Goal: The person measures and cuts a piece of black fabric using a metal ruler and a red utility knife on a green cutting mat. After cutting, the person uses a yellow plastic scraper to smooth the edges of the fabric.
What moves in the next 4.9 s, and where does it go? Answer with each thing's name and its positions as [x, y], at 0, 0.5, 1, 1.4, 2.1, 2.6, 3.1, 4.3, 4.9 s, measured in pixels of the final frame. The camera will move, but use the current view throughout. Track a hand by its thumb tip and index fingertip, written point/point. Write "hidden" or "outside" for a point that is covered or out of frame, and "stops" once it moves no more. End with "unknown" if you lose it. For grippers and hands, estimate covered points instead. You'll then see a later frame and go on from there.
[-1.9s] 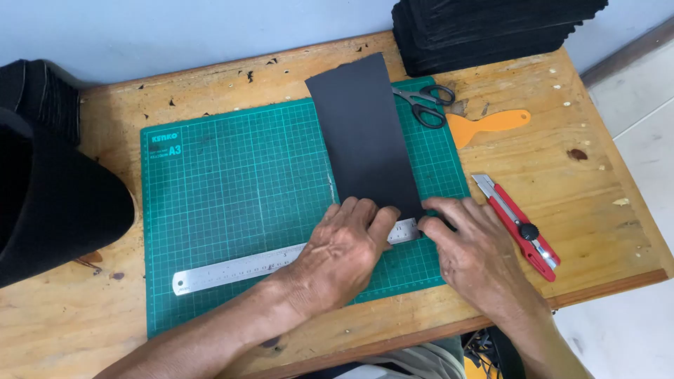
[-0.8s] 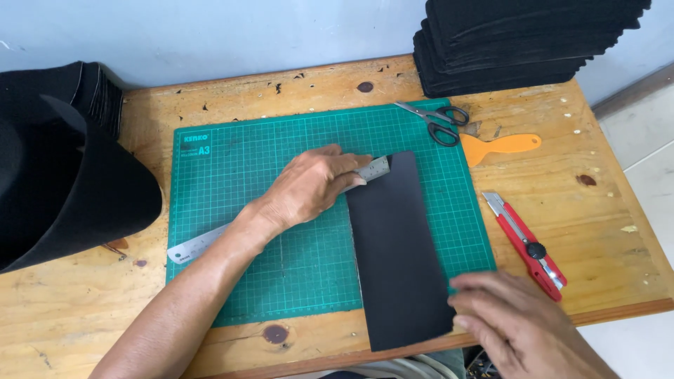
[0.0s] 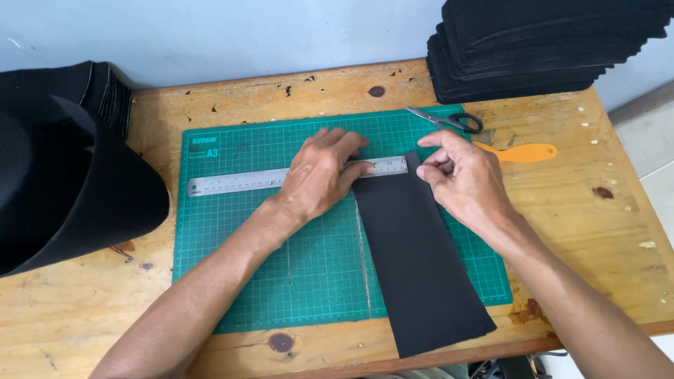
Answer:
black fabric strip: [416, 256] [405, 257] [406, 251] [406, 249] stops
left hand: [369, 170]/[367, 146] [334, 179]/[344, 169] [336, 176]/[343, 166] [337, 177]/[344, 169] [332, 177]/[340, 169] [332, 177]/[340, 169] [332, 176]/[342, 167] [333, 176]/[344, 168] [333, 170]/[364, 165]
right hand: [427, 171]/[419, 147] [428, 173]/[417, 152] [425, 169]/[422, 159] [414, 167]/[414, 156] [408, 167]/[410, 153] [407, 168]/[410, 153] [407, 167]/[407, 153] [408, 178]/[394, 166] [408, 178]/[394, 167]

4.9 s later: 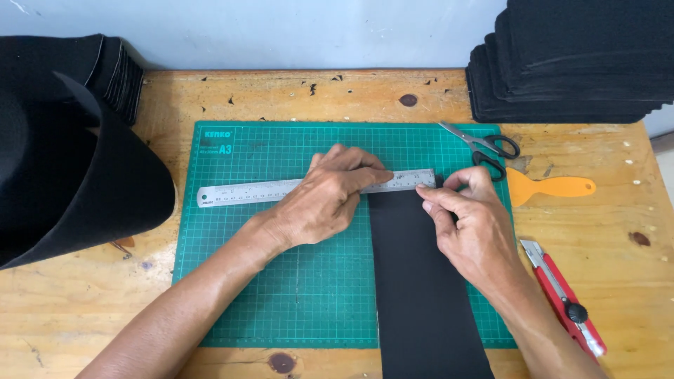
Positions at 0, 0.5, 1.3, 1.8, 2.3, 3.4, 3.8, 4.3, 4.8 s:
red utility knife: [563, 299] [563, 299] [560, 306] [554, 307] stops
left hand: [355, 186]/[390, 185] [376, 196]/[409, 195] [407, 200]/[410, 197] [407, 204]/[412, 199] [392, 195]/[415, 196] [354, 192]/[369, 177] [355, 195]/[370, 175] [361, 189]/[380, 171] [390, 197]/[415, 188]
right hand: [432, 201]/[419, 188] [432, 200]/[421, 185] [553, 297]/[546, 271] [594, 324]/[520, 285] [584, 266]/[557, 246] [438, 180]/[428, 185] [438, 183]/[428, 177] [439, 183]/[428, 178] [452, 175]/[436, 166]

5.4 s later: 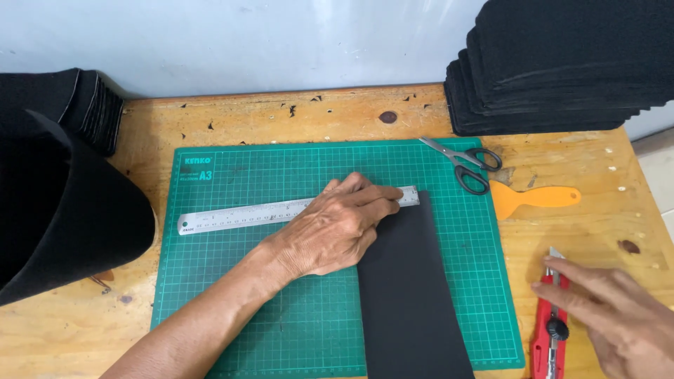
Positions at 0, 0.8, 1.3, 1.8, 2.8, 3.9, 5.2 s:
red utility knife: [551, 319] [637, 226] [491, 130] [449, 124] [442, 129] [430, 132] [427, 130]
left hand: [373, 219]/[396, 209] [385, 222]/[409, 207] [384, 220]/[410, 208] [387, 224]/[416, 206] stops
right hand: [583, 307]/[540, 284] [626, 237]/[628, 217] [450, 162]/[472, 123] [433, 151]/[432, 94] [430, 150]/[431, 94] [421, 163]/[418, 103] [420, 164]/[409, 117]

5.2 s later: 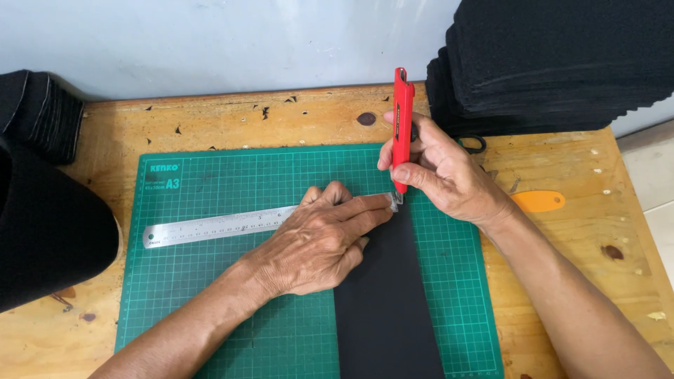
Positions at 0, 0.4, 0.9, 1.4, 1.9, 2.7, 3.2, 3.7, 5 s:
red utility knife: [401, 135] [413, 127] [411, 135] [408, 137] [406, 135] [409, 121] [419, 137] [417, 138] [439, 174]
right hand: [395, 170]/[384, 119] [403, 160]/[397, 105] [403, 168]/[393, 115] [401, 170]/[389, 122] [398, 172]/[388, 121] [396, 157]/[391, 105] [407, 171]/[401, 119] [405, 172]/[400, 121] [427, 192]/[441, 160]

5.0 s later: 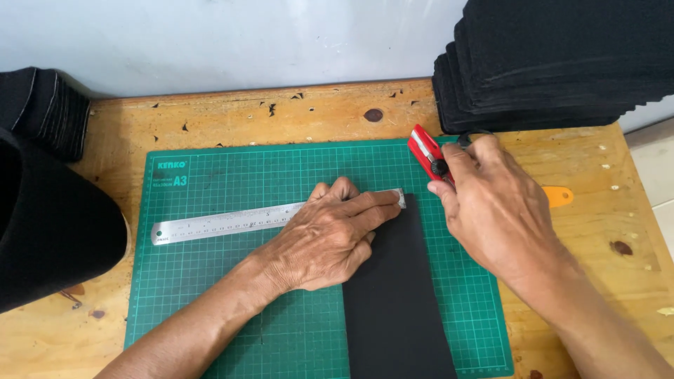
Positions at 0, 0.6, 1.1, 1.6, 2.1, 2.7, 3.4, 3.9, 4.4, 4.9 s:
black fabric strip: [390, 291] [390, 291] [390, 291] [390, 310] [344, 266] [344, 276] [334, 298] stops
metal ruler: [278, 216] [278, 216] [281, 218] [276, 216] [259, 183] [339, 269] [355, 279] [358, 271] [370, 264] [372, 264]
red utility knife: [448, 171] [435, 173] [436, 197] stops
left hand: [369, 229]/[401, 207] [368, 229]/[400, 208] [359, 224]/[364, 196] [314, 217]/[318, 204] [260, 146]/[266, 135] [335, 231]/[343, 194] [358, 254]/[355, 190] [358, 314]/[359, 182] [378, 305]/[360, 180] [379, 306]/[358, 187]
right hand: [435, 189]/[450, 156] [414, 206]/[413, 209] [416, 227]/[421, 193] [422, 252]/[429, 214] [385, 212]/[386, 201] [380, 213]/[383, 201] [382, 223]/[380, 206] [380, 373]/[383, 346] [405, 348]/[392, 349] [396, 349]/[397, 352]

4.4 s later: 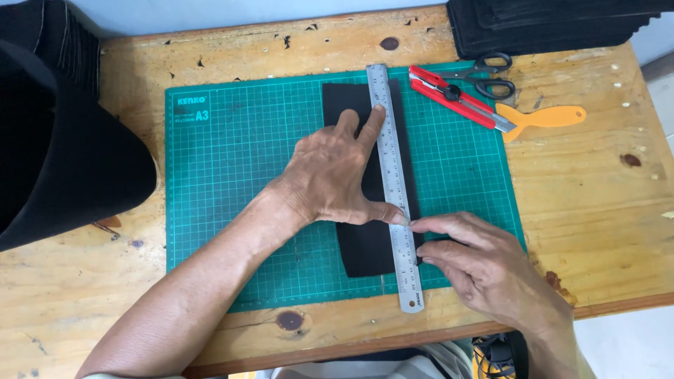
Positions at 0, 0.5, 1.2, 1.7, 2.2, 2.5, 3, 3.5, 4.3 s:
left hand: [403, 222]/[380, 106] [403, 226]/[378, 112] [399, 224]/[391, 121] [403, 224]/[384, 122] [399, 214]/[379, 136] [399, 214]/[381, 146] [408, 245]/[387, 128] [409, 247]/[389, 141] [402, 244]/[389, 139]
right hand: [434, 250]/[421, 255] [425, 254]/[425, 257] [422, 187]/[420, 180] [390, 93]/[397, 72] [391, 89]/[392, 75] [406, 129]/[400, 119] [427, 257]/[428, 259] [426, 256]/[428, 257] [419, 264]/[426, 264]

